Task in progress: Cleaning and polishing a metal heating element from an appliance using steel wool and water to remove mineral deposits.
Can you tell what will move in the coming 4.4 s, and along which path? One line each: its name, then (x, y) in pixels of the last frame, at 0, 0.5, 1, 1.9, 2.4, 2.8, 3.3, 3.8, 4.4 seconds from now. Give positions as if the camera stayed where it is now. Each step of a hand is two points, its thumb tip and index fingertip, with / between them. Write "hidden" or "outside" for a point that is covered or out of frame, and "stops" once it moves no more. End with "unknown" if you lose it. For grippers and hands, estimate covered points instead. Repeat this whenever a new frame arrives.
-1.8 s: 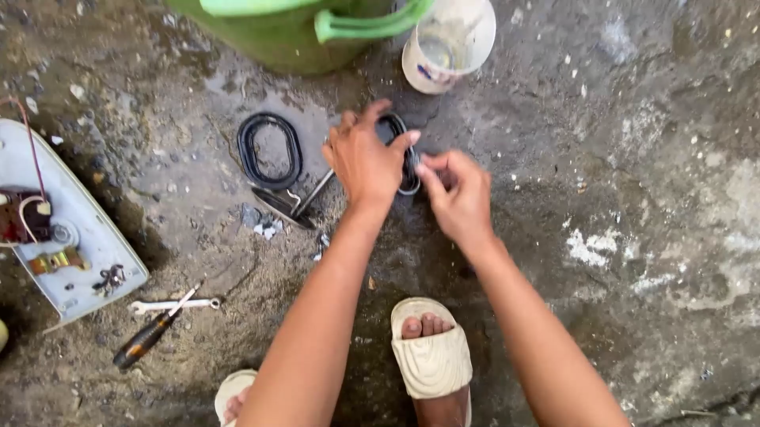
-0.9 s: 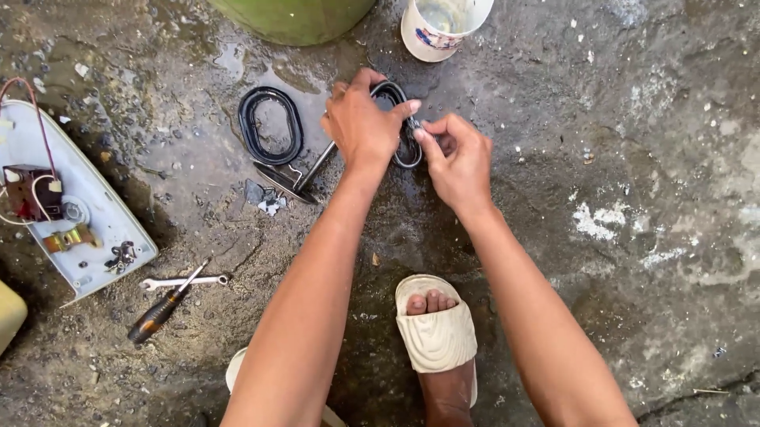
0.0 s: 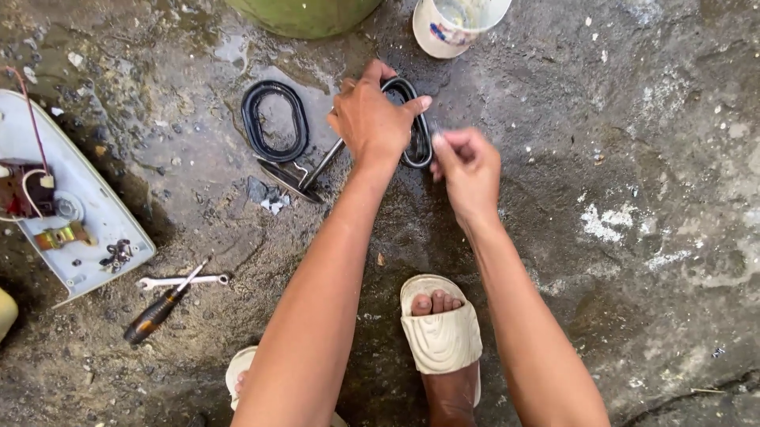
bent metal heating element: (394, 88) (394, 86) (392, 87) (387, 81) (385, 83) (392, 79) (444, 92) (443, 134) (443, 134)
steel wool pad: (433, 129) (427, 141) (415, 93) (428, 120) (414, 95) (428, 134) (455, 186) (433, 197) (429, 195)
left hand: (427, 100)/(393, 78) (420, 79)/(395, 81) (410, 71)/(402, 79) (387, 85)/(393, 78) (383, 91)/(392, 82) (384, 89)/(393, 80) (412, 119)/(415, 88) (422, 203)/(422, 179) (420, 195)/(425, 172)
right hand: (435, 140)/(436, 142) (428, 146)/(439, 150) (421, 102)/(428, 103) (423, 130)/(435, 131) (415, 102)/(425, 103) (426, 146)/(432, 147) (472, 187)/(455, 178) (443, 198)/(442, 172) (446, 193)/(441, 178)

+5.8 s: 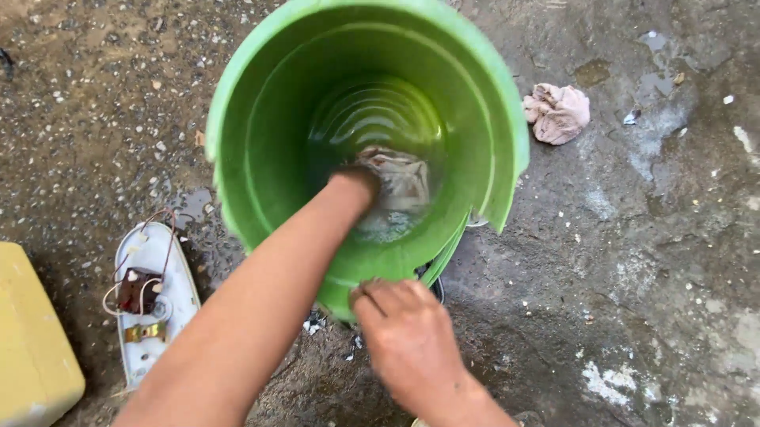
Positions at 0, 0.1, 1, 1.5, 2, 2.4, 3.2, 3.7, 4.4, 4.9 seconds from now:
bent metal heating element: (432, 299) (432, 299) (432, 299) (432, 299) (432, 299) (432, 299) (341, 267) (338, 261) (345, 267) (350, 269)
steel wool pad: hidden hidden hidden (304, 142) (339, 307) (380, 280) (393, 259) (360, 285) (366, 290) (369, 289)
green plastic bucket: (368, 148) (354, 172) (387, 184) (332, 117) (340, 162) stops
left hand: (363, 198)/(358, 191) (359, 189)/(354, 185) (312, 284)/(329, 271) (304, 155)/(297, 131) (343, 311)/(337, 300) (346, 339)/(325, 300) (377, 312)/(340, 270) (374, 312)/(340, 267) (374, 314)/(340, 267) (366, 314)/(341, 269)
right hand: (365, 311)/(356, 298) (362, 327)/(352, 312) (345, 243)/(353, 234) (325, 195)/(375, 212) (366, 349)/(347, 300) (377, 290)/(383, 267) (389, 261)/(388, 252) (359, 289)/(359, 285) (370, 297)/(373, 296) (372, 289)/(378, 290)

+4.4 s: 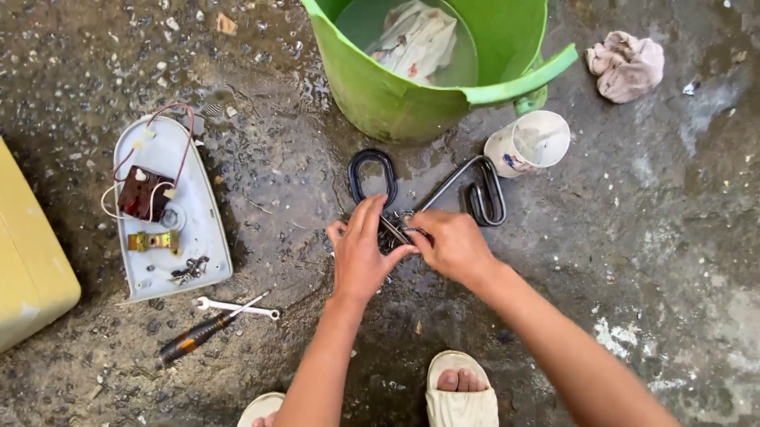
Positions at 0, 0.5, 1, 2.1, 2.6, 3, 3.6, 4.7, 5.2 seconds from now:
bent metal heating element: (450, 181) (455, 185) (450, 186) (561, 257) (461, 232) (433, 253) (534, 256) (504, 217) (507, 200)
steel wool pad: (405, 225) (408, 225) (398, 221) (471, 220) (445, 245) (450, 255) (492, 198) (483, 205) (453, 236)
left hand: (417, 249)/(385, 196) (406, 249)/(385, 199) (405, 249)/(382, 198) (451, 286)/(461, 282) (415, 296)/(421, 263) (492, 328)/(461, 285) (456, 267)/(432, 272) (473, 257)/(457, 264) (469, 257)/(457, 266)
right hand: (409, 233)/(412, 232) (411, 224)/(416, 226) (405, 224)/(412, 226) (462, 234)/(478, 200) (441, 255)/(450, 236) (451, 270)/(444, 245) (491, 207)/(484, 178) (477, 211)/(478, 201) (464, 240)/(457, 230)

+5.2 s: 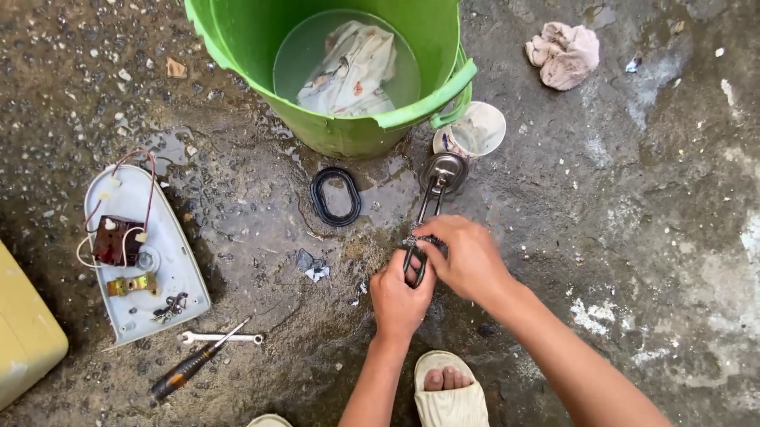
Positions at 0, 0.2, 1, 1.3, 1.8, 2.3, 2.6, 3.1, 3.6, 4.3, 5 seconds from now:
bent metal heating element: (429, 211) (426, 222) (439, 235) (435, 244) (434, 250) (418, 234) (444, 243) (446, 223) stops
steel wool pad: (413, 242) (427, 208) (445, 246) (445, 228) (443, 239) (429, 220) (489, 261) (476, 251) (463, 256) (452, 267) (453, 267)
left hand: (430, 261)/(419, 270) (431, 263)/(419, 274) (433, 280)/(419, 272) (434, 277)/(422, 271) (425, 290)/(423, 271) (459, 304)/(454, 270) (428, 301)/(431, 265) (458, 279)/(444, 251) (450, 285)/(442, 246) stops
right hand: (425, 245)/(417, 236) (430, 215)/(428, 207) (448, 254)/(445, 235) (443, 233)/(445, 226) (441, 245)/(442, 235) (429, 225)/(423, 207) (487, 267)/(494, 247) (473, 253)/(474, 243) (463, 266)/(466, 263) (454, 279)/(460, 279) (459, 274)/(465, 279)

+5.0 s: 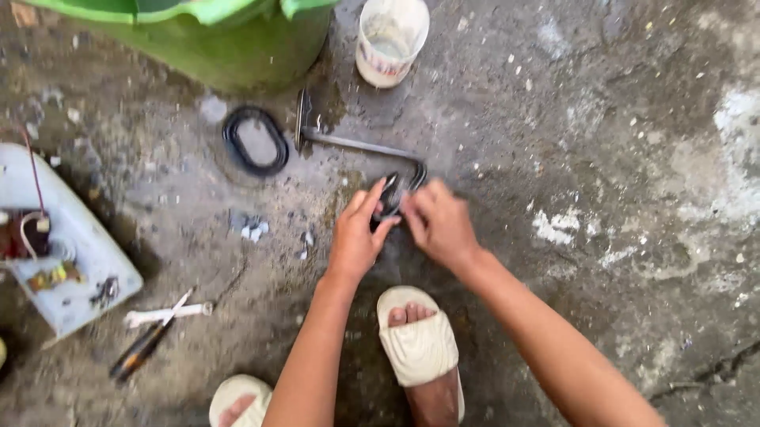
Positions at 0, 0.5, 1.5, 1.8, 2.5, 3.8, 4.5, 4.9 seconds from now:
bent metal heating element: (382, 149) (382, 152) (382, 152) (380, 151) (383, 151) (384, 153) (368, 156) (368, 158)
steel wool pad: (398, 200) (396, 200) (392, 206) (418, 171) (415, 178) (424, 185) (416, 218) (433, 193)
left hand: (394, 220)/(381, 180) (395, 223)/(382, 184) (390, 224)/(381, 182) (395, 224)/(382, 183) (396, 224)/(382, 185) (395, 222)/(382, 184) (382, 225)/(367, 193) (379, 226)/(363, 195)
right hand: (405, 206)/(413, 210) (401, 212)/(405, 211) (400, 220)/(410, 224) (420, 183)/(426, 182) (419, 189)/(427, 193) (429, 194)/(431, 183) (416, 234)/(419, 233) (432, 215)/(441, 223)

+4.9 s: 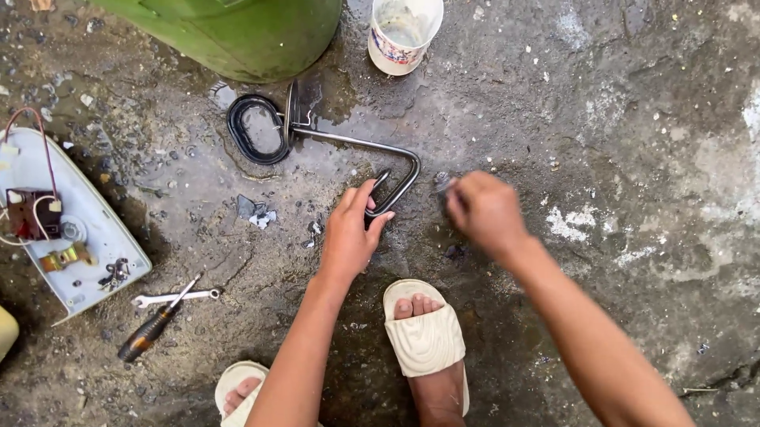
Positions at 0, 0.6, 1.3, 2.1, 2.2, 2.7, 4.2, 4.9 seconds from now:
steel wool pad: (444, 184) (416, 168) (412, 173) (403, 176) (407, 172) (413, 173) (412, 160) (413, 161)
left hand: (388, 215)/(372, 184) (388, 213)/(373, 181) (389, 216)/(373, 180) (388, 212)/(372, 180) (389, 213)/(371, 179) (390, 213)/(374, 180) (392, 212)/(375, 181) (370, 216)/(369, 176)
right hand: (442, 206)/(451, 214) (421, 180)/(421, 173) (411, 178)/(416, 177) (408, 188)/(413, 189) (412, 179)/(416, 179) (413, 182)/(417, 186) (421, 167)/(428, 169) (420, 168)/(424, 170)

